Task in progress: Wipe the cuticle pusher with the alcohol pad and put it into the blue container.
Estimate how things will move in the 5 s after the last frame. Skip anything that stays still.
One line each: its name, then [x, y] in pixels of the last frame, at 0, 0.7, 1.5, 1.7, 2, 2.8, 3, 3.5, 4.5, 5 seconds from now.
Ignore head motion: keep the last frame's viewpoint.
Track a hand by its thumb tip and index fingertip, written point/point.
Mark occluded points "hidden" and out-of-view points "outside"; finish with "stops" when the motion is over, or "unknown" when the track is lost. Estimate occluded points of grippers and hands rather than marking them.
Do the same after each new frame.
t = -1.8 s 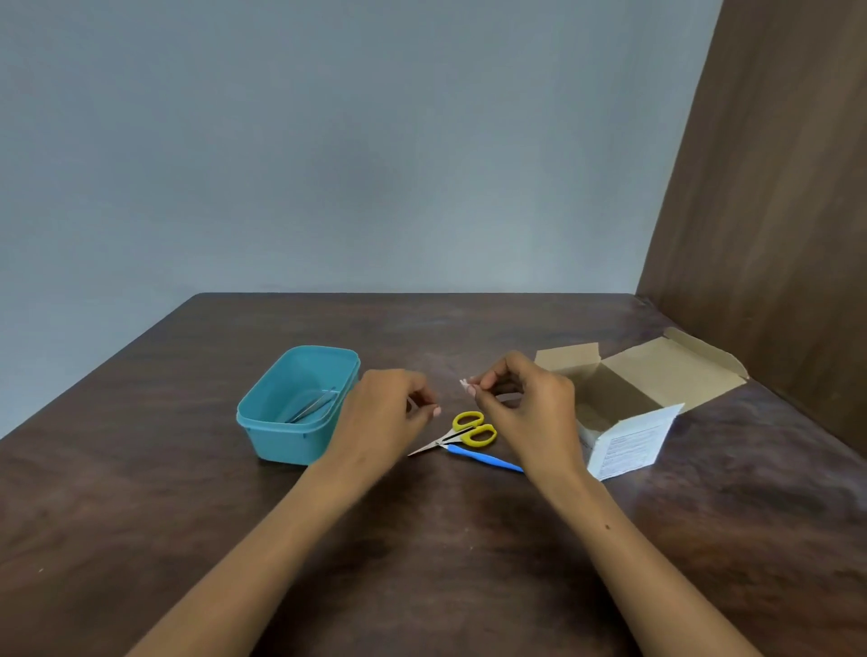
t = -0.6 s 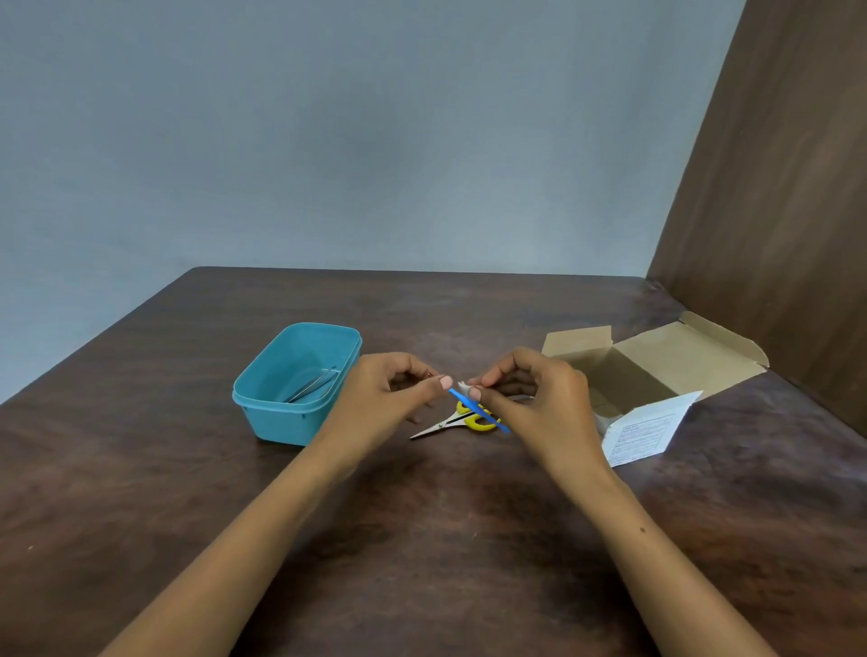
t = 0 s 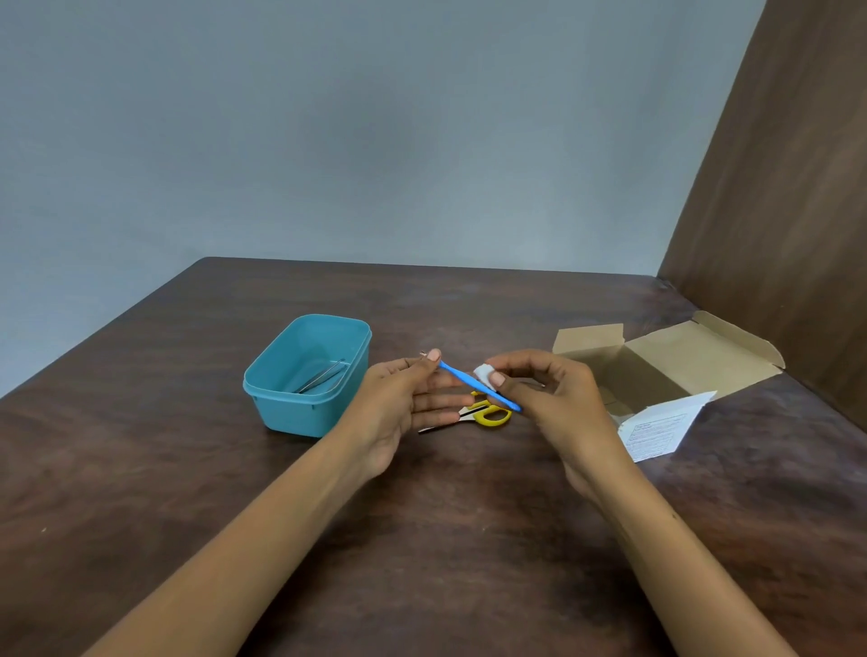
blue cuticle pusher: [473, 383] [444, 411] [466, 379] [469, 389] [471, 390] [472, 378] [472, 380] [463, 381] [469, 376] [444, 373]
small white alcohol pad: [485, 374] [484, 371] [477, 376] [489, 383] [487, 387] [491, 381] [485, 382] [472, 381] [478, 379] [465, 385]
left hand: [443, 351]/[455, 370] [465, 389]/[467, 369] [464, 393]/[465, 371] [467, 396]/[457, 368] [473, 398]/[456, 370] [436, 368]/[438, 360] [444, 376]/[445, 368] [447, 375]/[447, 366] [439, 365]/[441, 355] [456, 380]/[457, 370]
right hand: [489, 375]/[488, 364] [484, 376]/[491, 371] [488, 383]/[469, 386] [482, 393]/[470, 384] [483, 395]/[472, 383] [484, 385]/[494, 380] [480, 390]/[487, 380] [470, 390]/[476, 377] [476, 387]/[484, 379] [461, 389]/[471, 384]

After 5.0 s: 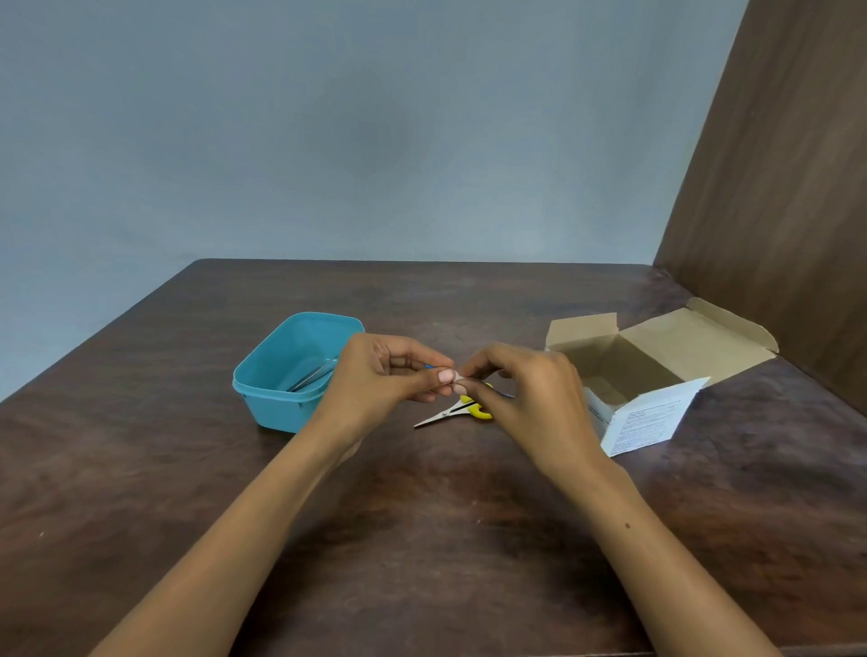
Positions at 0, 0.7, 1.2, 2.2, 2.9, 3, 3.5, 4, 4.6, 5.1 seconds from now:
blue cuticle pusher: [436, 367] [453, 376] [496, 379] [483, 367] [472, 362] [474, 357] [470, 367] stops
small white alcohol pad: [458, 378] [462, 381] [475, 341] [497, 323] [476, 336] [480, 333] [494, 323] stops
left hand: [449, 374]/[449, 364] [439, 359]/[406, 326] [485, 388]/[485, 383] [475, 389]/[485, 384] [465, 383]/[475, 381] [463, 379]/[475, 380] [469, 376]/[475, 376] [466, 367]/[481, 384] stops
right hand: [454, 382]/[464, 378] [459, 390]/[465, 381] [479, 341]/[484, 334] [498, 328]/[500, 319] [472, 344]/[491, 337] [478, 337]/[506, 331] [493, 327]/[534, 326] [499, 330]/[525, 325] [495, 335]/[514, 326] [504, 330]/[527, 322]

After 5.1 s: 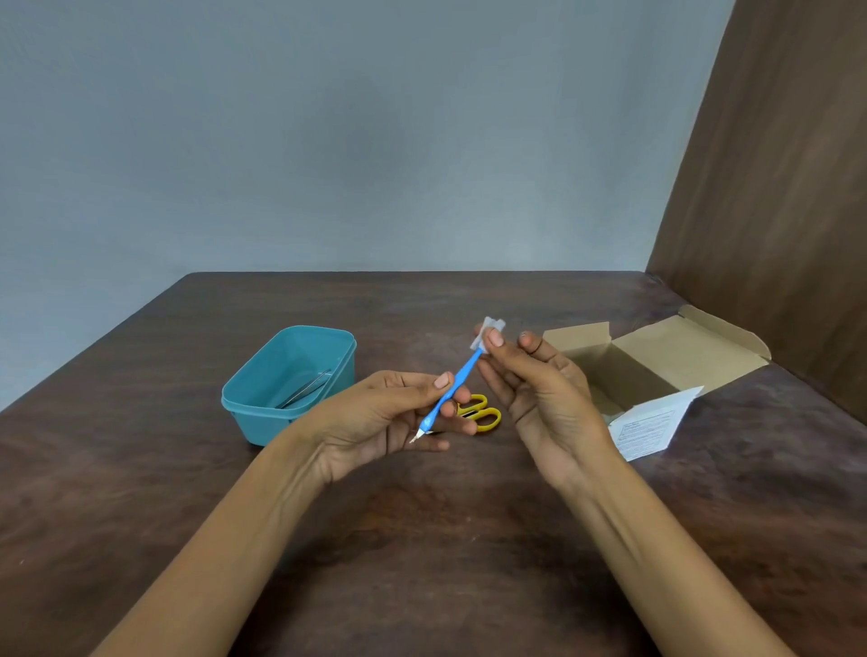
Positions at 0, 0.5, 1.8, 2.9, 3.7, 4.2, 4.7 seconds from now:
blue cuticle pusher: [457, 382] [447, 389] [446, 356] [442, 357] [430, 352] [426, 353] [409, 342]
small white alcohol pad: [488, 332] [490, 338] [441, 383] [450, 384] [455, 393] [460, 387] [467, 382]
left hand: [455, 381]/[474, 401] [447, 386]/[462, 405] [444, 356]/[465, 354] [441, 354]/[464, 353] [445, 363]/[452, 351] [439, 359]/[444, 349] [425, 349]/[428, 338]
right hand: [495, 343]/[519, 334] [484, 351]/[522, 343] [441, 383]/[449, 371] [444, 377]/[445, 378] [449, 401]/[465, 397] [456, 391]/[468, 383] [463, 381]/[475, 374]

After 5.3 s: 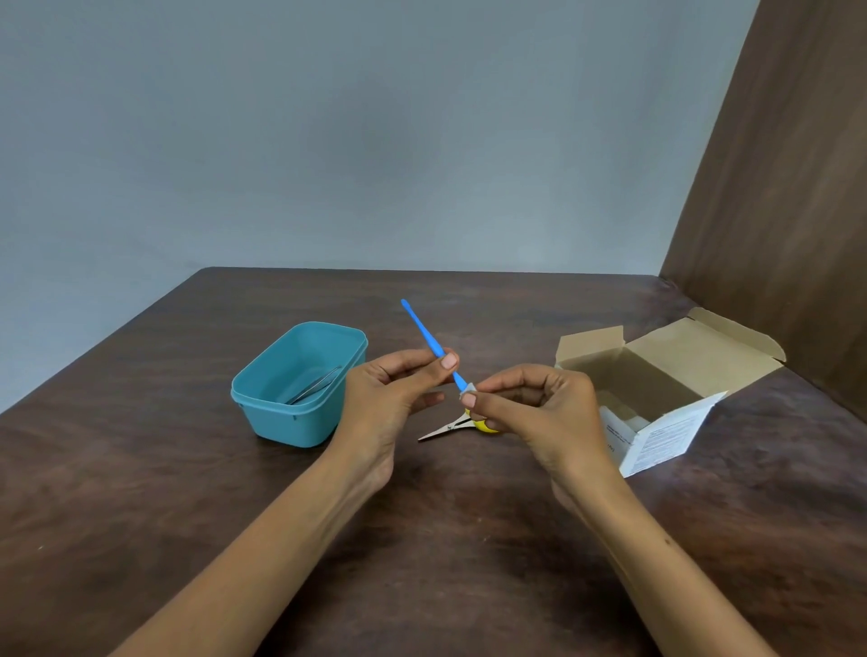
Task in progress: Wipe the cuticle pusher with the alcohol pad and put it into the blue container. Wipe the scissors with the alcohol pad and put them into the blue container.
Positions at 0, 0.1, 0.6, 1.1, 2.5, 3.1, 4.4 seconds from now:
blue cuticle pusher: [439, 352] [439, 352] [444, 352] [431, 344] [301, 367] [295, 386] [295, 386]
small white alcohol pad: [470, 392] [472, 393] [480, 404] [484, 409] [417, 371] [462, 349] [479, 376]
yellow-handled scissors: [465, 423] [465, 423] [465, 423] [465, 423] [465, 423] [465, 423] [466, 386]
left hand: [454, 361]/[454, 355] [455, 360]/[455, 354] [456, 360]/[459, 352] [443, 352]/[446, 344] [311, 376]/[302, 363] [419, 352]/[414, 356] [453, 395]/[447, 395]
right hand: [463, 399]/[475, 394] [467, 400]/[478, 396] [469, 396]/[477, 394] [473, 401]/[481, 403] [414, 375]/[423, 375] [457, 349]/[467, 351] [485, 377]/[484, 376]

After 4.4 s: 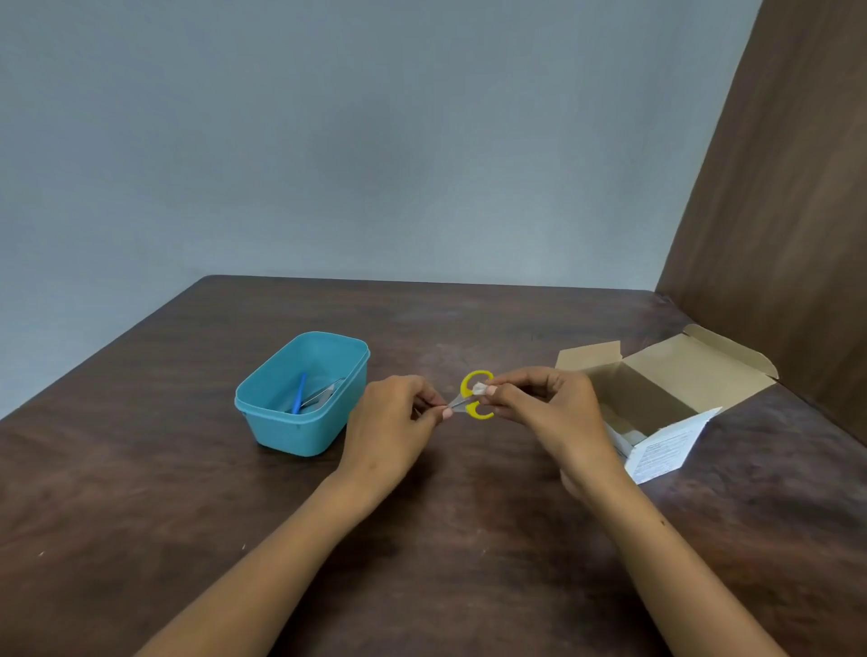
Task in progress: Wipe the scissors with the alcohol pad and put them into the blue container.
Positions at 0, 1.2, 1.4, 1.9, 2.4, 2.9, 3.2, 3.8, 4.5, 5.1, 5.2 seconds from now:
small white alcohol pad: [480, 389] [486, 395] [486, 393] [496, 395] [475, 378] [470, 399] [472, 394] [465, 403] [465, 404] [484, 385] [481, 391]
yellow-handled scissors: [467, 398] [461, 365] [474, 367] [479, 369] [482, 364] [477, 384] [469, 381] [461, 383] [458, 382] [444, 368] [446, 370]
left hand: [453, 406]/[447, 407] [462, 395]/[451, 375] [470, 400]/[473, 364] [475, 399]/[448, 370] [475, 402]/[437, 382] [475, 374]/[477, 381] [462, 368]/[465, 380] [455, 367]/[455, 374] [451, 368]/[452, 375] [434, 360]/[437, 363] [436, 361]/[440, 365]
right hand: [486, 390]/[484, 388] [498, 387]/[491, 380] [485, 391]/[495, 381] [485, 382]/[501, 381] [484, 384]/[510, 365] [473, 389]/[516, 370] [476, 389]/[519, 369] [468, 398]/[506, 376] [468, 401]/[500, 379] [483, 380]/[493, 379] [478, 380]/[487, 381]

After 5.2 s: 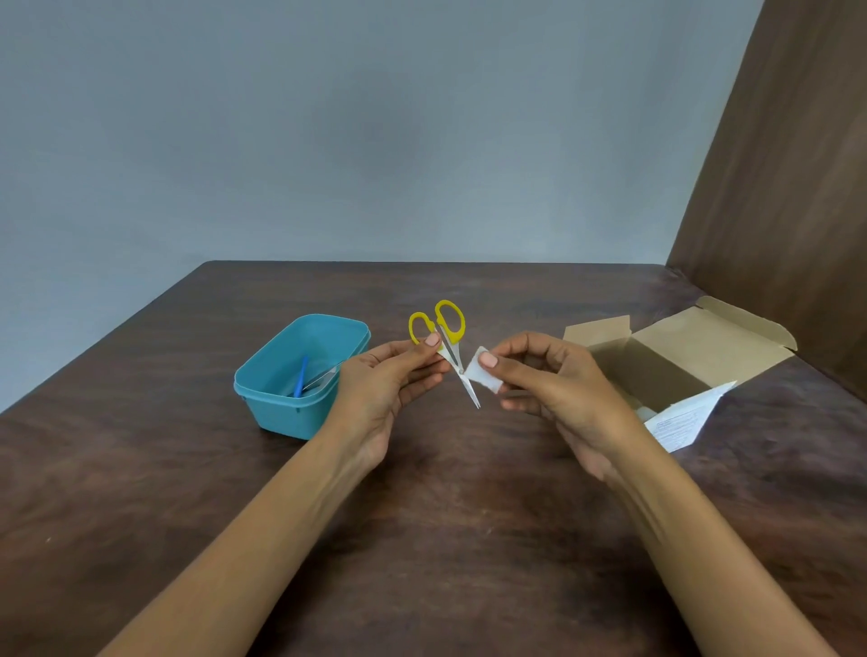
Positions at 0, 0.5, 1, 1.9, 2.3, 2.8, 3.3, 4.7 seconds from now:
small white alcohol pad: [484, 370] [472, 382] [465, 402] [471, 398] [468, 393] [460, 402] [487, 368] [471, 375]
yellow-handled scissors: [448, 350] [454, 349] [442, 342] [461, 354] [446, 338] [445, 336] [434, 322] [476, 358]
left hand: [437, 340]/[441, 344] [444, 342]/[449, 348] [431, 333]/[434, 337] [467, 365]/[462, 356] [450, 348]/[451, 340] [446, 341]/[444, 335] [444, 345]/[444, 343] [470, 390]/[477, 381]
right hand: [481, 359]/[490, 360] [467, 378]/[488, 372] [460, 399]/[472, 385] [462, 383]/[491, 359] [460, 385]/[490, 355] [454, 393]/[484, 368] [482, 365]/[518, 355] [480, 369]/[472, 368]

